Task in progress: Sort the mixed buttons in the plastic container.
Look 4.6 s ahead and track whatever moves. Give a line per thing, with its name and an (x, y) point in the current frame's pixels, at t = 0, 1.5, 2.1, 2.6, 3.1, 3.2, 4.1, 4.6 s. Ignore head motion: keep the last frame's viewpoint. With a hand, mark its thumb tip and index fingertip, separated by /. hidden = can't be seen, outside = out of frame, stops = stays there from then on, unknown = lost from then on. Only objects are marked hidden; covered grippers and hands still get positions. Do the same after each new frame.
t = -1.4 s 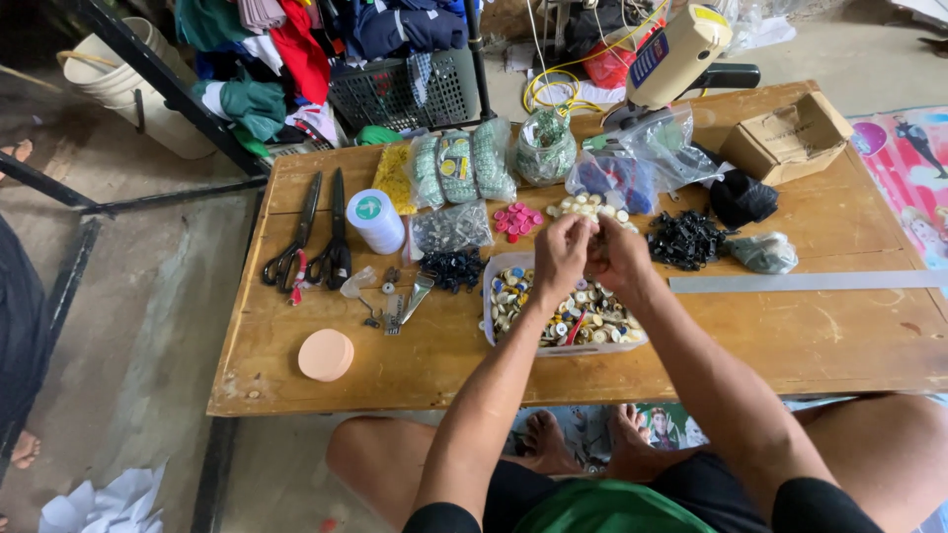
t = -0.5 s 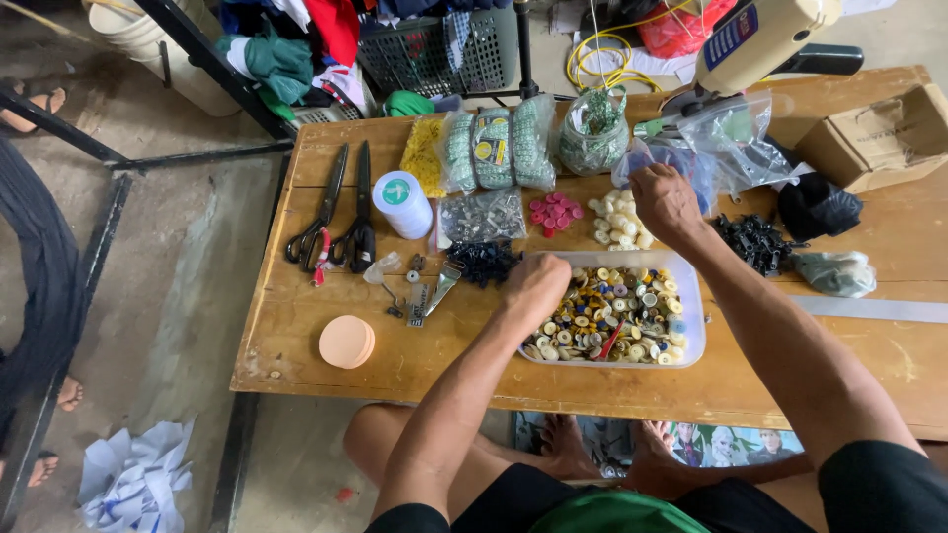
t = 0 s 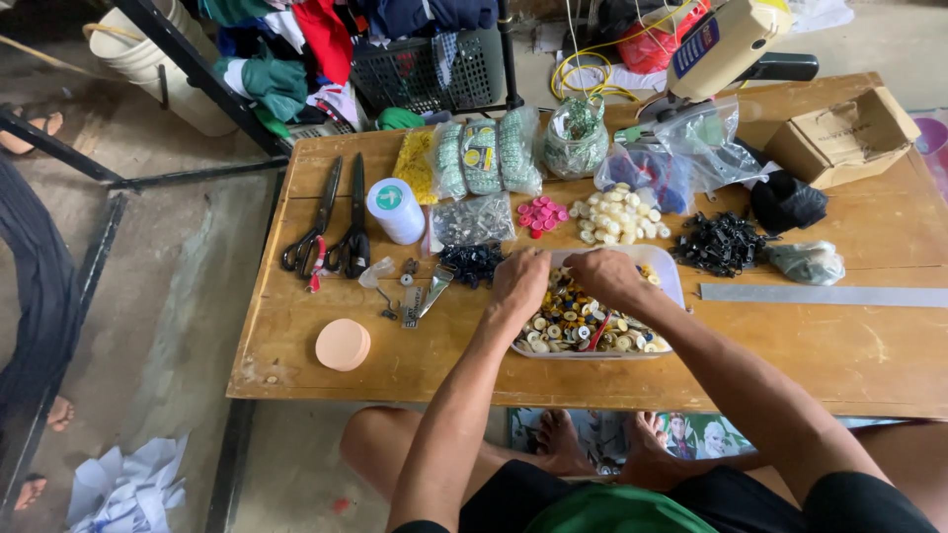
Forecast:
left hand: (542, 276)/(544, 266) (556, 246)/(555, 262) (531, 271)/(532, 282) (538, 288)/(540, 297) (564, 297)/(568, 293) (562, 295)/(567, 301) (549, 319)/(550, 318) (568, 307)/(561, 308)
right hand: (578, 274)/(576, 274) (578, 293)/(572, 283) (579, 303)/(568, 287) (589, 282)/(585, 275) (592, 291)/(593, 278) (609, 277)/(607, 268) (601, 287)/(606, 285) (611, 282)/(623, 296)

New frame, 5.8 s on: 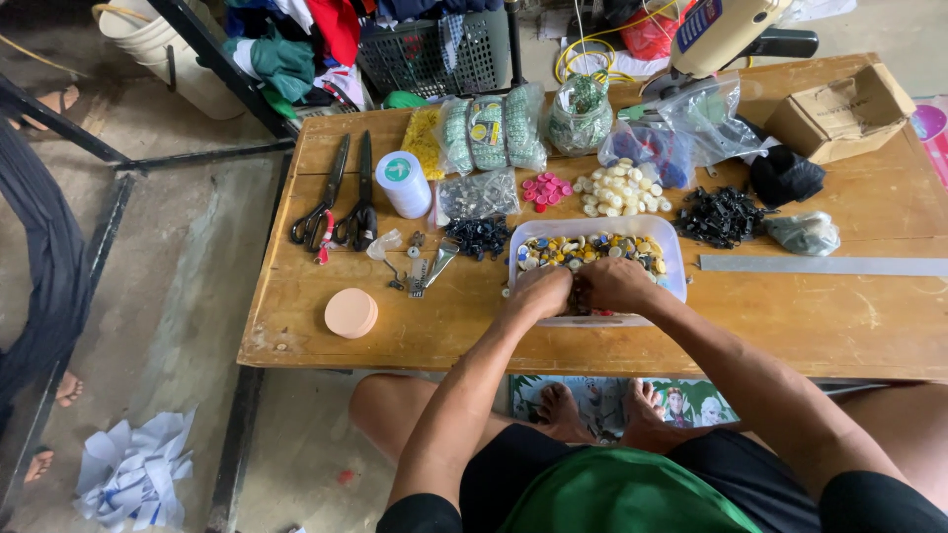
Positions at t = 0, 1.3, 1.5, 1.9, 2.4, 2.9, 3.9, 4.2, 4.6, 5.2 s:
handful of cream buttons: hidden hidden hidden hidden (625, 267) (620, 263) (629, 232) (629, 223) (661, 175) (637, 174)
left hand: (567, 307)/(557, 297) (556, 244)/(557, 255) (537, 227)/(537, 229) (553, 271)/(548, 281) (554, 277)/(552, 284) (581, 253)/(571, 263) (612, 203)/(644, 197) (605, 197)/(635, 187) (595, 235)/(610, 231) (549, 244)/(561, 243)
right hand: (578, 300)/(586, 287) (568, 297)/(569, 294) (556, 309)/(553, 301) (577, 278)/(575, 280) (610, 243)/(604, 248) (603, 235)/(599, 248) (648, 215)/(628, 210) (646, 208)/(627, 201) (659, 172)/(665, 153) (623, 172)/(622, 167)

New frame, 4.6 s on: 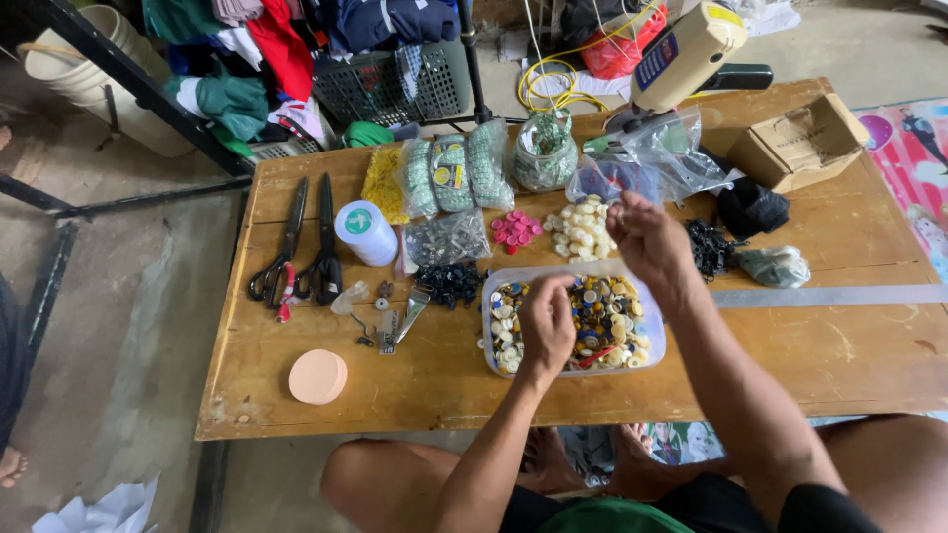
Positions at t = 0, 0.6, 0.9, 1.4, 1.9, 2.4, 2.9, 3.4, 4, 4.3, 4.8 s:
handful of cream buttons: (622, 221) (600, 207) hidden hidden hidden hidden hidden hidden hidden hidden hidden
left hand: (560, 288)/(574, 282) (513, 298)/(526, 296) (479, 291)/(496, 288) (494, 301)/(505, 302) (524, 297)/(541, 308) (535, 317)/(551, 315) (533, 316)/(537, 297) (528, 295)/(532, 305) (518, 320)/(527, 319) (522, 315)/(519, 318) (533, 309)/(532, 311)
right hand: (619, 218)/(624, 198) (586, 206)/(584, 200) (559, 245)/(551, 237) (516, 363)/(511, 350) (536, 324)/(523, 321) (552, 320)/(542, 327) (553, 309)/(548, 314) (539, 323)/(540, 331) (543, 328)/(545, 316) (560, 316)/(558, 303) (547, 323)/(550, 317)

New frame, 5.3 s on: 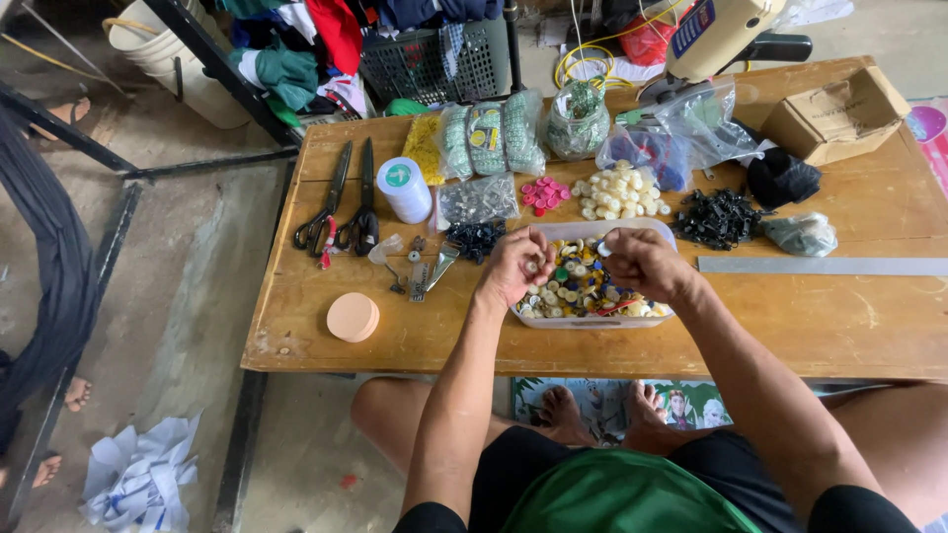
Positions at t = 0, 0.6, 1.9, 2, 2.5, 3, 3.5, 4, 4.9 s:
handful of cream buttons: (607, 250) hidden hidden hidden (580, 264) hidden hidden hidden (608, 251)
left hand: (542, 249)/(545, 247) (532, 278)/(533, 285) (530, 239)/(536, 242) (523, 229)/(529, 238) (533, 245)/(536, 250) (518, 278)/(514, 273) (525, 239)/(528, 247) (508, 220)/(515, 234) (547, 272)/(545, 277)
right hand: (612, 240)/(614, 248) (558, 265)/(563, 272) (541, 270)/(539, 266) (530, 278)/(537, 266) (560, 248)/(560, 258) (547, 276)/(542, 273) (550, 255)/(550, 252) (540, 265)/(543, 258) (598, 224)/(585, 242)

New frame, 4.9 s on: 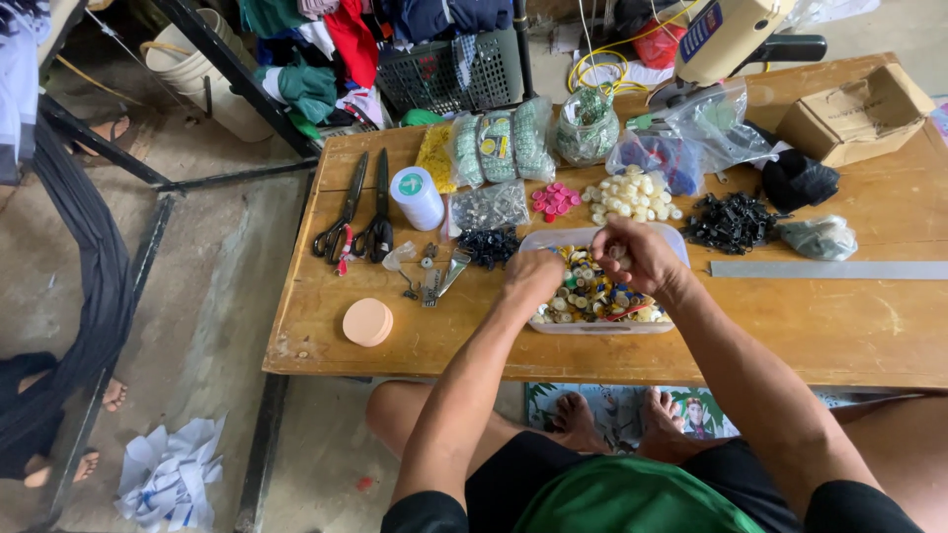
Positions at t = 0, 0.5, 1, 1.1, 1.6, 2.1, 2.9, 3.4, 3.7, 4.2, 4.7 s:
left hand: (558, 277)/(556, 282) (548, 245)/(548, 244) (548, 253)/(553, 259) (547, 252)/(549, 264) (546, 236)/(549, 252) (558, 268)/(560, 281) (575, 261)/(571, 259) (597, 245)/(586, 247) (584, 214)/(593, 226) (577, 219)/(607, 229) (592, 225)/(610, 232)
right hand: (607, 228)/(594, 247) (560, 267)/(565, 266) (609, 233)/(602, 246) (590, 253)/(591, 257) (585, 267)/(585, 268) (632, 229)/(623, 253) (610, 242)/(610, 253) (596, 235)/(596, 253) (617, 222)/(608, 235) (630, 224)/(617, 220) (639, 229)/(609, 232)

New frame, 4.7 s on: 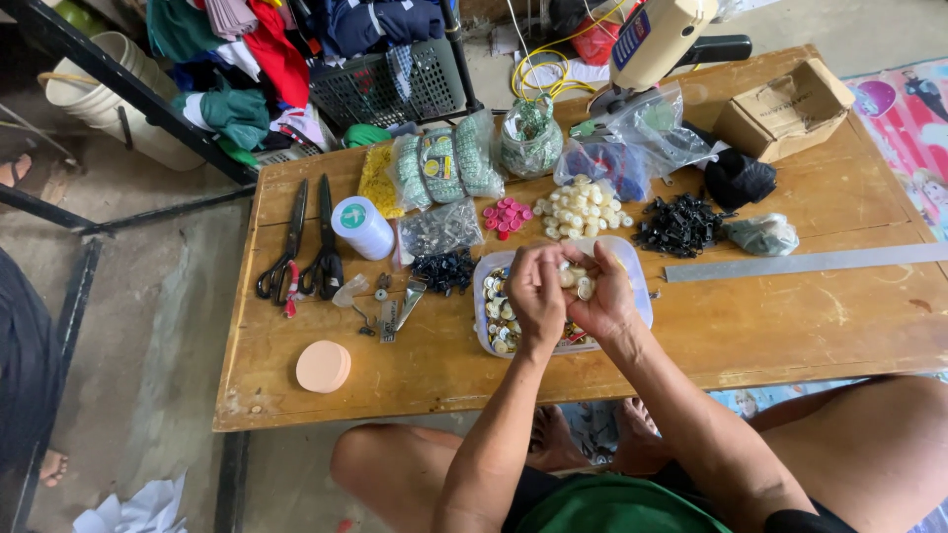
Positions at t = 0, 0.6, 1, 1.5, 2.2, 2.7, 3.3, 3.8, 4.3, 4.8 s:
handful of cream buttons: (578, 281) (586, 288) (585, 289) (612, 173) hidden hidden hidden hidden hidden hidden
left hand: (548, 253)/(566, 259) (579, 277)/(573, 275) (568, 259)/(563, 265) (558, 318)/(553, 319) (547, 322)/(547, 324) (538, 326)/(538, 339) (549, 322)/(543, 330) (555, 318)/(548, 328) (507, 268)/(502, 253) (507, 268)/(508, 260)
right hand: (596, 245)/(567, 252) (595, 246)/(570, 263) (598, 247)/(570, 262) (600, 160)/(608, 184) (564, 173)/(573, 179) (540, 221)/(536, 193) (549, 223)/(544, 207) (570, 188)/(565, 181) (558, 185)/(555, 179) (541, 159)/(541, 163)

